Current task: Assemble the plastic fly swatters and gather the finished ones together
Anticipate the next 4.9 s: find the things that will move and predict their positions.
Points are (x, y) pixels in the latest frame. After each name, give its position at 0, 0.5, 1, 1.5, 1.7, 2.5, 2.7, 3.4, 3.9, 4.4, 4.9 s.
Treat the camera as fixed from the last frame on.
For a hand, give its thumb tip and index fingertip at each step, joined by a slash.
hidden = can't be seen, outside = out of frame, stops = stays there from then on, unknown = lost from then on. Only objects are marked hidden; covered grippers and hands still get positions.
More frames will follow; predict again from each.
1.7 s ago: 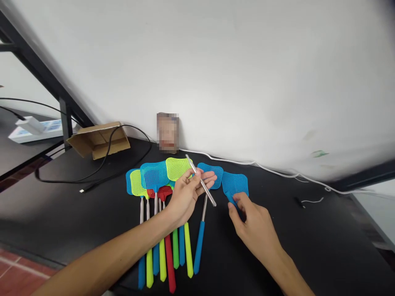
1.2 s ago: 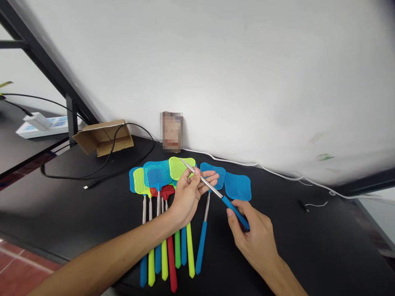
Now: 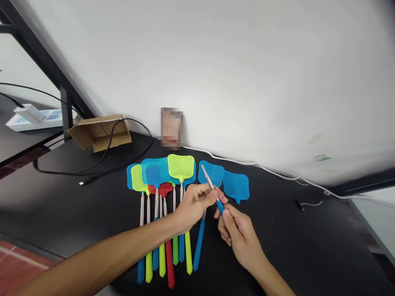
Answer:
blue swatter head: (236, 185) (236, 185) (236, 185) (236, 185) (236, 185) (236, 185) (236, 185) (227, 181) (231, 186) (264, 176) (267, 175)
metal telescopic rod: (209, 181) (224, 188) (236, 202) (233, 202) (236, 203) (224, 196) (211, 184) (222, 188) (222, 189) (226, 191) (234, 196)
blue swatter handle: (222, 209) (196, 233) (191, 239) (191, 241) (193, 240) (190, 239) (192, 232) (195, 234) (195, 233) (193, 236) hidden
left hand: (223, 192)/(225, 204) (225, 191)/(230, 194) (234, 206)/(232, 222) (232, 206)/(233, 222) (234, 206)/(233, 222) (227, 198)/(230, 213) (216, 185)/(221, 196) (219, 187)/(226, 199) (219, 190)/(225, 201) (225, 194)/(227, 207) (231, 204)/(233, 215)
right hand: (223, 211)/(214, 221) (233, 188)/(250, 182) (248, 188)/(244, 196) (237, 195)/(231, 204) (242, 193)/(238, 204) (245, 191)/(239, 194) (235, 186)/(253, 180) (232, 191)/(238, 169) (224, 187)/(233, 173) (270, 181)/(272, 190) (266, 183)/(268, 187)

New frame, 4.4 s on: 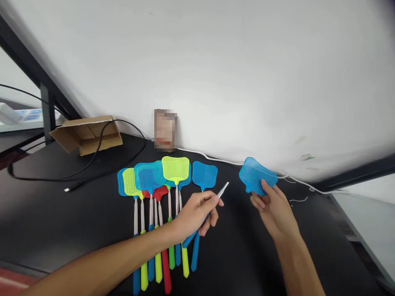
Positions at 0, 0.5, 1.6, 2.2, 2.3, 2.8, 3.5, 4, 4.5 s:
blue swatter head: (257, 176) (259, 175) (258, 178) (246, 174) (225, 158) (233, 150) (265, 186) stops
metal telescopic rod: (222, 192) (229, 197) (229, 204) (225, 198) (215, 187) (223, 193) (274, 213) (274, 219) (274, 219)
blue swatter handle: (190, 238) hidden (185, 242) (189, 251) (205, 237) (216, 230) (261, 249) (287, 260) (287, 260)
blue swatter head: (204, 174) (204, 174) (204, 174) (204, 174) (204, 174) (204, 174) (204, 174) (206, 150) (196, 152)
metal telescopic rod: (203, 195) (203, 195) (203, 195) (203, 195) (203, 195) (203, 195) (203, 195) (209, 187) (212, 194)
blue swatter handle: (195, 251) (195, 251) (195, 251) (195, 251) (195, 251) (195, 251) (195, 251) (210, 231) (219, 222)
left hand: (220, 195)/(223, 207) (227, 204)/(228, 215) (227, 209)/(232, 224) (225, 203)/(222, 218) (219, 195)/(222, 204) (224, 204)/(227, 196) (211, 202)/(197, 210) (212, 185)/(211, 197) (218, 194)/(218, 208)
right hand: (262, 181)/(264, 189) (259, 183)/(261, 186) (256, 191)/(254, 203) (244, 188)/(238, 202) (229, 195)/(223, 202) (221, 208)/(216, 212) (278, 228)/(280, 222) (211, 215)/(204, 207) unknown

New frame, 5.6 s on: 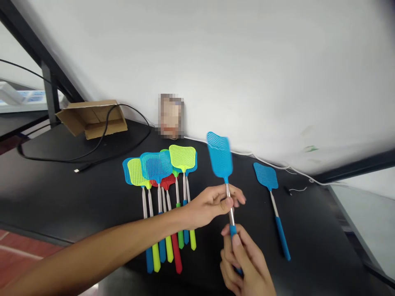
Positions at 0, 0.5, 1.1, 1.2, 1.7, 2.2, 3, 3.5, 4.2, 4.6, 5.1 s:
blue swatter head: (220, 155) (221, 155) (211, 152) (204, 152) (214, 150) (211, 129) (239, 164) (275, 158) (227, 174) stops
metal telescopic rod: (230, 205) (228, 205) (223, 198) (221, 193) (219, 197) (211, 190) (207, 212) (213, 216) (206, 204) (214, 216) (221, 205)
blue swatter handle: (235, 239) (233, 241) (228, 224) (229, 225) (221, 226) (240, 257) (214, 213) stops
left hand: (237, 201)/(243, 210) (235, 199)/(234, 206) (229, 188)/(228, 200) (224, 182)/(224, 193) (227, 181)/(224, 193) (218, 167)/(221, 173) (228, 183)/(225, 199) (231, 190)/(229, 204) (213, 174)/(215, 168) (217, 177)/(221, 172) (215, 192)/(197, 198)
right hand: (234, 233)/(221, 232) (236, 231)/(222, 236) (226, 229)/(223, 217) (223, 221)/(223, 212) (223, 222)/(213, 229) (231, 237)/(233, 231) (226, 182)/(227, 186) (265, 166)/(264, 177) (227, 183)/(233, 192) (215, 197)/(218, 203) (223, 194)/(227, 201)

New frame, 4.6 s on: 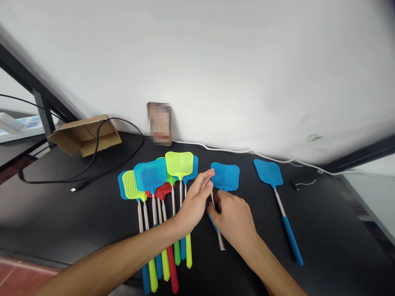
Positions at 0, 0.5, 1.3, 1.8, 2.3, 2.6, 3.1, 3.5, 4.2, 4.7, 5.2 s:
blue swatter head: (225, 176) (225, 176) (225, 176) (225, 176) (225, 176) (225, 176) (225, 176) (225, 176) (225, 176) (227, 175) (238, 160)
metal telescopic rod: (217, 220) (224, 208) (223, 212) (239, 198) (265, 172) (265, 172) (270, 174) (264, 175) (250, 180) (219, 155) (220, 164)
blue swatter handle: (213, 221) (213, 221) (210, 194) (217, 186) (219, 196) (218, 195) (217, 193) (217, 194) (214, 191) (205, 179) (201, 201)
left hand: (212, 180)/(217, 174) (213, 196)/(194, 205) (213, 196)/(201, 201) (217, 190)/(208, 202) (225, 198)/(227, 201) (225, 197)/(227, 200) (224, 193)/(227, 199) (225, 196)/(228, 197) (222, 194)/(226, 192) (214, 180)/(211, 172) (215, 177)/(219, 185)
right hand: (214, 201)/(218, 207) (222, 197)/(227, 204) (220, 200)/(227, 209) (237, 185)/(239, 195) (270, 169)/(264, 170) (271, 170)/(265, 170) (272, 174)/(267, 171) (261, 177)/(258, 174) (238, 182)/(233, 185) (220, 180)/(241, 167) (240, 173)/(257, 187)

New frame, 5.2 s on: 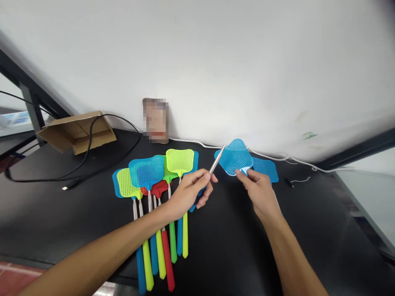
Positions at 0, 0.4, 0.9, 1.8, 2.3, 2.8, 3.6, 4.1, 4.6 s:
blue swatter head: (235, 158) (286, 156) (268, 150) (255, 162) (216, 175) stops
metal telescopic rod: (217, 161) (230, 179) (234, 184) (232, 181) (229, 182) (233, 184) (233, 183) (225, 185) (214, 168)
blue swatter handle: (197, 198) (196, 213) (203, 211) (204, 210) hidden hidden (181, 228) (184, 226) (186, 220)
left hand: (212, 174)/(216, 182) (222, 190)/(224, 199) (225, 196)/(227, 205) (222, 194)/(223, 203) (221, 189)/(224, 200) (225, 191)/(221, 207) (224, 192)/(219, 209) (222, 190)/(218, 206) (211, 175)/(218, 182)
right hand: (237, 170)/(253, 184) (266, 167)/(268, 176) (261, 167)/(264, 173) (248, 171)/(250, 180) (241, 172)/(232, 173) (247, 169)/(242, 174) (246, 168)/(241, 172) (231, 175)/(226, 181) (216, 179)/(228, 171)

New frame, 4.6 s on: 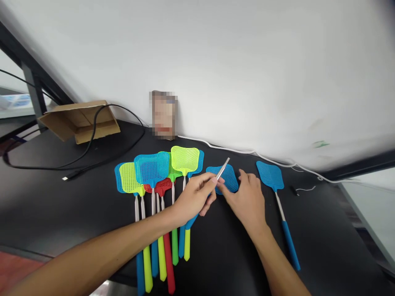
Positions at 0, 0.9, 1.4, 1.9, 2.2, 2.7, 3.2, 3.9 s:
blue swatter head: (223, 178) (282, 160) (278, 161) (272, 164) (268, 166) (264, 172) (223, 125) (276, 175)
metal telescopic rod: (222, 170) (241, 186) (241, 187) (239, 192) (236, 193) (233, 195) (220, 174) (282, 205)
blue swatter handle: (191, 222) hidden hidden hidden hidden hidden (214, 214) hidden
left hand: (219, 177)/(224, 185) (229, 194)/(233, 202) (229, 195)/(233, 203) (231, 199)/(234, 207) (230, 201)/(224, 217) (229, 203)/(217, 217) (223, 181)/(224, 189) (208, 164)/(191, 182)
right hand: (221, 181)/(234, 174) (275, 170)/(275, 185) (271, 172)/(271, 186) (266, 176)/(269, 192) (261, 177)/(268, 197) (256, 179)/(265, 201) (214, 198)/(218, 210) (282, 220)/(285, 232)

